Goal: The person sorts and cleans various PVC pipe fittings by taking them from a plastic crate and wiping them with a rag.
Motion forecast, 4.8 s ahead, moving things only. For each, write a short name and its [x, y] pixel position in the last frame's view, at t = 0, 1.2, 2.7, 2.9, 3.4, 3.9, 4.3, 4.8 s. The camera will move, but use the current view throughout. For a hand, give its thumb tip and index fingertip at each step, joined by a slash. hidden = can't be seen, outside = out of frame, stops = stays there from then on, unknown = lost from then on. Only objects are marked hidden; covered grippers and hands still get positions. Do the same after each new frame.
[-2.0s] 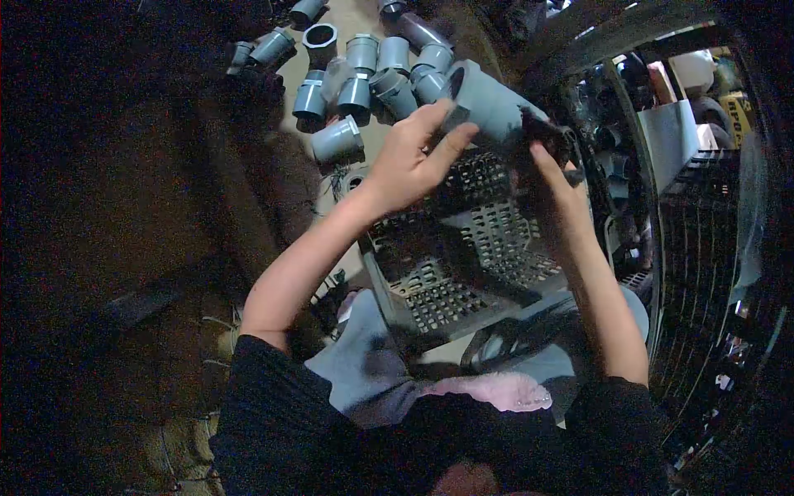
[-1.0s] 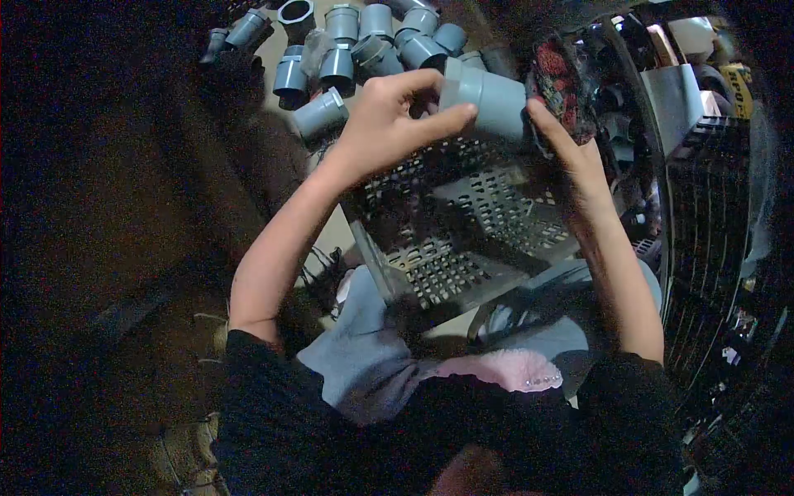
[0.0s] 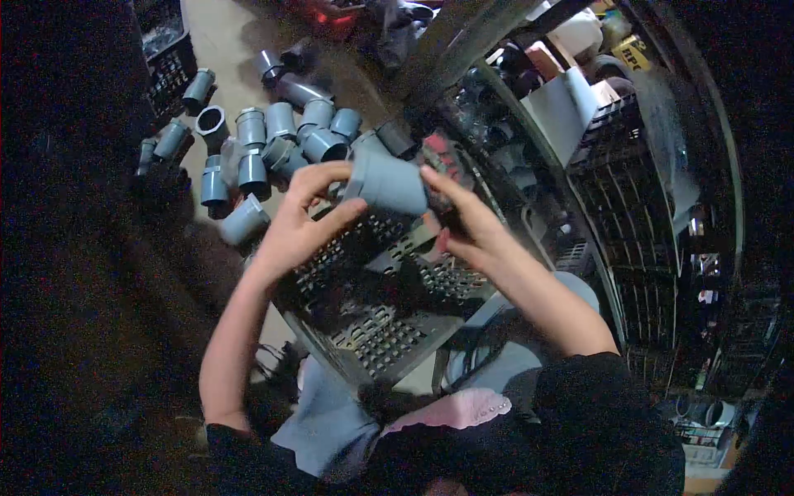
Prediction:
grey PVC pipe fitting: [388, 184] [369, 192] [335, 176] [346, 173] [371, 185] [374, 204] [372, 203] [385, 202]
dark red-patterned knit rag: [440, 174] [432, 179] [373, 198] [365, 213] [407, 197] [426, 190] [442, 176] [449, 177]
left hand: [361, 201]/[352, 186] [354, 205]/[340, 208] [335, 197]/[319, 167] [369, 221]/[345, 172] [381, 237]/[350, 162] [379, 249]/[385, 197] [373, 218]/[346, 167] [379, 238]/[371, 183]
right hand: [429, 169]/[414, 173] [409, 206]/[412, 196] [385, 287]/[372, 228] [373, 290]/[375, 216] [399, 235]/[442, 175] [405, 229]/[405, 206] [416, 207]/[415, 205] [426, 201]/[421, 206]

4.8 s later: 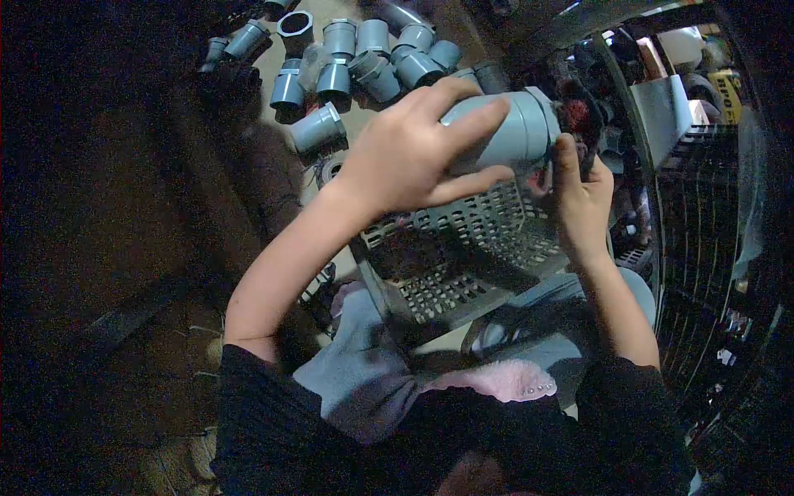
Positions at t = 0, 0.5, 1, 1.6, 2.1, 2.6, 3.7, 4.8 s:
grey PVC pipe fitting: [506, 130] [512, 143] [530, 143] [529, 151] [531, 163] [531, 153] [538, 157] [448, 221]
dark red-patterned knit rag: [577, 128] [587, 123] [591, 118] [583, 121] [583, 117] [587, 116] [587, 110] [570, 154]
left hand: [491, 168]/[504, 102] [513, 197]/[497, 83] [502, 182]/[530, 142] [515, 209]/[520, 128] [511, 218]/[530, 144] [512, 216]/[522, 130] [501, 216]/[531, 133] [423, 213]/[452, 191]
right hand: [549, 144]/[537, 149] [580, 133]/[555, 155] [593, 127]/[562, 161] [596, 124]/[558, 159] [608, 121]/[557, 147] [610, 121]/[560, 144] [609, 125]/[563, 139] [619, 137]/[586, 133]

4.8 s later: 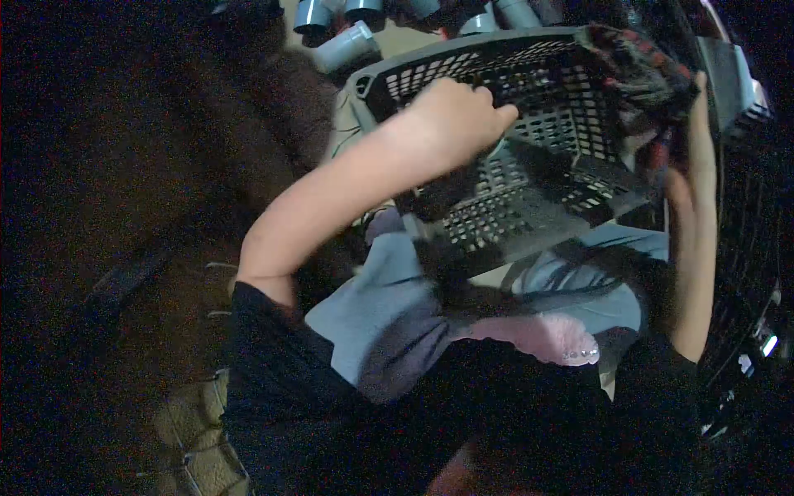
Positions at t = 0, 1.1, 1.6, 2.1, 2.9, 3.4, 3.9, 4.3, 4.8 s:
grey PVC pipe fitting: [496, 144] [423, 113] stops
grey PVC pipe fitting: [346, 48] [346, 48] [357, 48] outside [478, 18] [556, 84] [567, 67] [563, 53] [565, 73]
dark red-patterned knit rag: [643, 84] [596, 91] [614, 64] [689, 71] [542, 68] [579, 54] [610, 97] [625, 94] [614, 81]
left hand: [466, 132]/[501, 110] outside [368, 74]/[341, 40] outside [542, 115]/[558, 77] [566, 108]/[534, 54] [544, 35]/[534, 31] [516, 35]/[492, 53] [497, 41]/[491, 28]
right hand: [700, 77]/[660, 65] [662, 106]/[635, 93] [678, 100]/[654, 70] [700, 148]/[708, 116] [553, 120]/[558, 56] [606, 98]/[628, 47] [635, 69]/[601, 65] [651, 80]/[619, 64] [632, 85]/[604, 81]

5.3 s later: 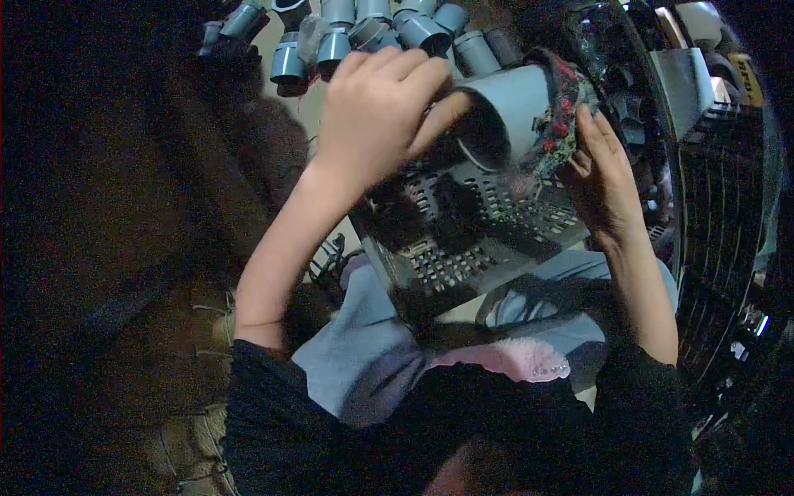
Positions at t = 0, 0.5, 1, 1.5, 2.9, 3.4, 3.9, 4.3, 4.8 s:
dark red-patterned knit rag: [562, 117] [557, 112] [571, 103] [573, 103] [565, 106] [561, 111] [583, 114] [569, 114] [586, 98]
left hand: [447, 100]/[440, 87] [442, 103]/[458, 89] [431, 98]/[456, 73] [436, 84]/[467, 62] [421, 99]/[455, 84] [414, 98]/[437, 74] [423, 113]/[437, 84] [435, 98]/[463, 88] [434, 104]/[439, 85]
right hand: [582, 106]/[565, 108] [565, 118]/[560, 126] [572, 119]/[564, 119] [576, 114]/[558, 107] [567, 131]/[548, 105] [548, 141]/[540, 111] [563, 145]/[555, 111] [554, 142]/[542, 117] [573, 131]/[564, 126]

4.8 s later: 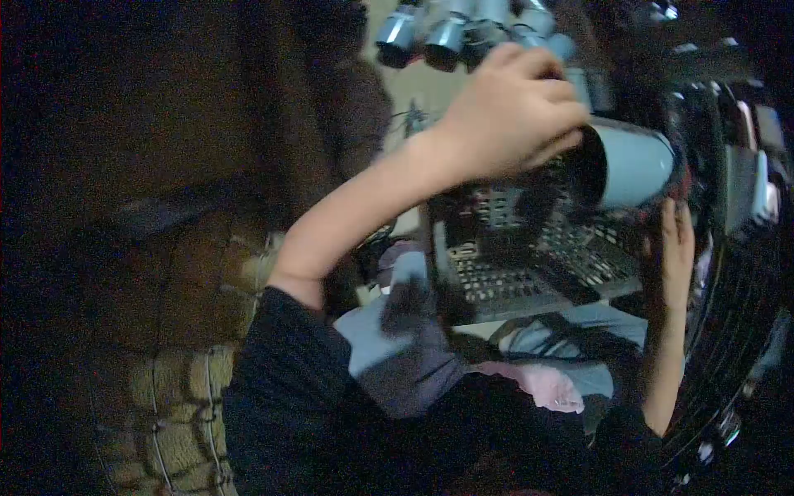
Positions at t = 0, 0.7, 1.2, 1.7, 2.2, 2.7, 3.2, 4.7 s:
grey PVC pipe fitting: [628, 165] [619, 169] [624, 166] [620, 177] [620, 177] [624, 184] [611, 188] [623, 165]
dark red-patterned knit rag: [680, 176] [662, 192] [672, 192] [685, 198] [681, 201] [693, 207] [669, 213] [672, 209]
left hand: [564, 132]/[575, 117] [571, 152]/[585, 140] [562, 153]/[568, 136] [562, 129]/[560, 132] [552, 145]/[569, 124] [547, 142]/[574, 128] [556, 162]/[566, 158] [593, 152]/[565, 197]
right hand: [661, 202]/[652, 193] [663, 208]/[658, 191] [653, 228]/[670, 195] [639, 227]/[667, 209] [632, 233]/[646, 203] [630, 235]/[644, 213] [619, 247]/[642, 210] [632, 230]/[667, 188]

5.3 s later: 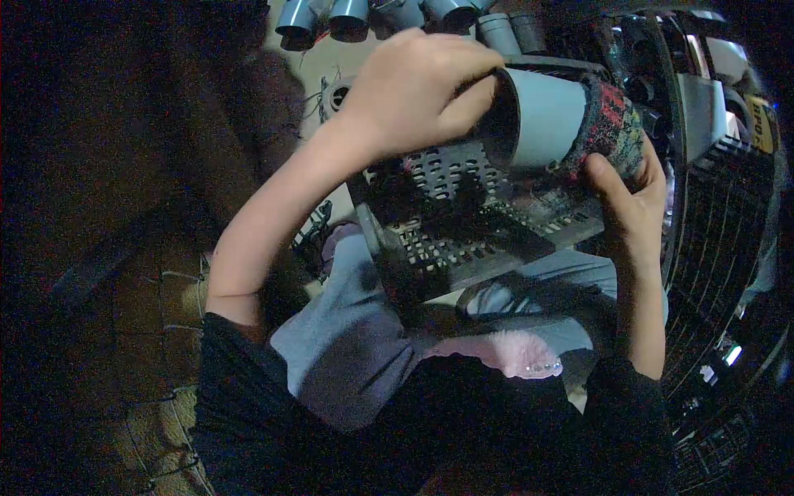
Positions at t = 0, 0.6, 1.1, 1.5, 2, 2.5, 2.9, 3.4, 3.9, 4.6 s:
grey PVC pipe fitting: [538, 119] [541, 110] [553, 102] [541, 112] [562, 111] [565, 96] [566, 109] [545, 107] [513, 121] [525, 141]
dark red-patterned knit rag: [610, 130] [608, 125] [623, 128] [612, 125] [625, 142] [617, 153] [615, 139] [593, 158] [650, 133] [569, 185]
left hand: [486, 76]/[489, 64] [488, 79]/[497, 55] [491, 96]/[480, 114] [484, 89]/[499, 64] [531, 96]/[500, 141] [526, 114]/[525, 145] [542, 103]/[485, 124] [544, 173]/[523, 86] [475, 41]/[516, 83] [530, 139]/[515, 112]
right hand: [581, 158]/[595, 114] [581, 153]/[598, 109] [584, 162]/[609, 112] [584, 156]/[600, 113] [611, 151]/[611, 120] [570, 172]/[587, 139] [628, 122]/[593, 118] [591, 160]/[568, 145] [696, 226]/[683, 163] [539, 206]/[542, 173]

